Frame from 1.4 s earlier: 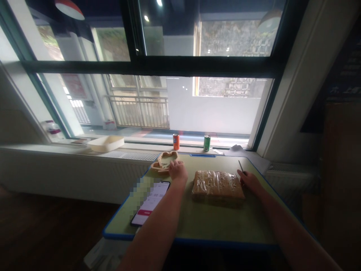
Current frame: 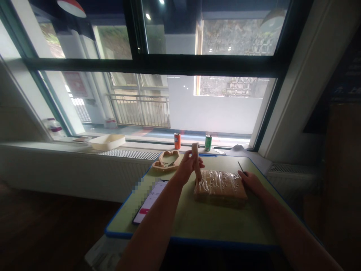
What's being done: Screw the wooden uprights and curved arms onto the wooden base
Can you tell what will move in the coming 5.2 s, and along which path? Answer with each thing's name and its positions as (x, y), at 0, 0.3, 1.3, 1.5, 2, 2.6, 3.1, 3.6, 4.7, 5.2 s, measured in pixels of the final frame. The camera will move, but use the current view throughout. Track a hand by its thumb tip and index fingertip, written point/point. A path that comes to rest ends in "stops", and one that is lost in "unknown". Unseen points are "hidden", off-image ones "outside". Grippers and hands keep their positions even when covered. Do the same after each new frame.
curved wooden arm: (196, 162) (196, 159) (199, 177) (200, 177) stops
left hand: (196, 153)/(198, 153) (195, 154)/(202, 151) (204, 169)/(203, 168) (205, 170)/(203, 167) (204, 171)/(202, 168) (202, 170)/(203, 171) (194, 164)/(196, 165) (176, 158)/(175, 160) (175, 162)/(172, 163) unknown

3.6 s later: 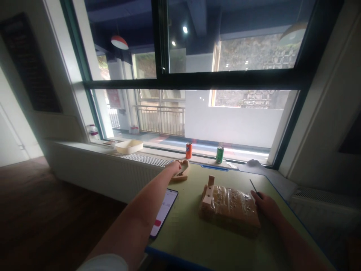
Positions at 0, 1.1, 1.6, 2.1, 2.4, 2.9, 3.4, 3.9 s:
small metal screw: hidden hidden hidden hidden (180, 159) (194, 157) (196, 173) hidden
right hand: (252, 192)/(253, 200) (251, 193)/(254, 201) (251, 192)/(254, 201) (251, 192)/(253, 201) (250, 192)/(253, 201) (250, 192)/(253, 200) (251, 190)/(253, 199) (247, 198)/(249, 199)

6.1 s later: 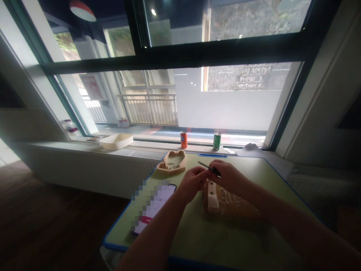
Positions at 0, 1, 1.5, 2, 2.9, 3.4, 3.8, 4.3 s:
black-handled screwdriver: (211, 169) (215, 167) (217, 164) (214, 170) (211, 175) (211, 175) (211, 176) (212, 172)
small metal screw: hidden hidden hidden (203, 171) (210, 182) (211, 181) hidden hidden
left hand: (208, 172)/(207, 175) (209, 174)/(208, 177) (208, 172)/(211, 171) (202, 173)/(204, 171) (211, 178)/(213, 179) (210, 176)/(213, 179) (212, 177)/(213, 181) (213, 176)/(213, 177)
right hand: (210, 176)/(211, 176) (213, 175)/(217, 176) (215, 172)/(221, 173) (214, 175)/(219, 178) (214, 180)/(215, 181) stops

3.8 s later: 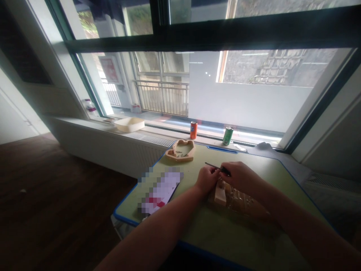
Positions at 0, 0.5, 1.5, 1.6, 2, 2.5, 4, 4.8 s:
black-handled screwdriver: (220, 169) (222, 165) (224, 165) (224, 165) (224, 168) (224, 167) hidden (237, 163)
left hand: (220, 170)/(221, 174) (221, 169)/(221, 170) (223, 169)/(226, 169) (223, 169)/(226, 169) (223, 169)/(224, 170) (222, 169)/(223, 168) (225, 170)/(224, 168) (225, 171)/(224, 173)
right hand: (223, 174)/(224, 176) (223, 175)/(225, 177) (222, 174)/(224, 176) (223, 174)/(225, 176) (224, 174)/(219, 169) (222, 174)/(220, 177) unknown

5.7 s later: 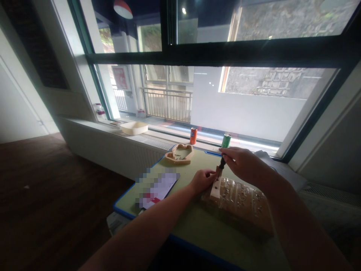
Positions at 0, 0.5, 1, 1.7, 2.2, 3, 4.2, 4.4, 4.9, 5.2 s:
right hand: (225, 157)/(218, 153) (227, 153)/(222, 151) (226, 159)/(227, 160) (223, 155)/(228, 158) (227, 154)/(227, 152) (221, 159)/(227, 161) (223, 154)/(221, 153) (225, 153)/(219, 149) (225, 154)/(229, 157) (230, 153)/(227, 152)

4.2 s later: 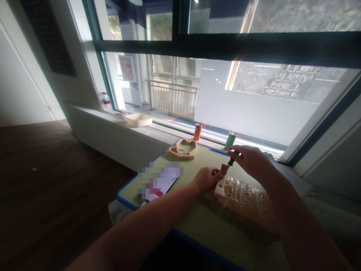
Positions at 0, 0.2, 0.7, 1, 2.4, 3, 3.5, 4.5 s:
right hand: (232, 153)/(229, 151) (234, 152)/(227, 148) (233, 153)/(236, 156) (239, 152)/(235, 151) (237, 153)/(232, 150) (235, 153)/(233, 153) (236, 153)/(231, 151) (228, 156)/(230, 153)

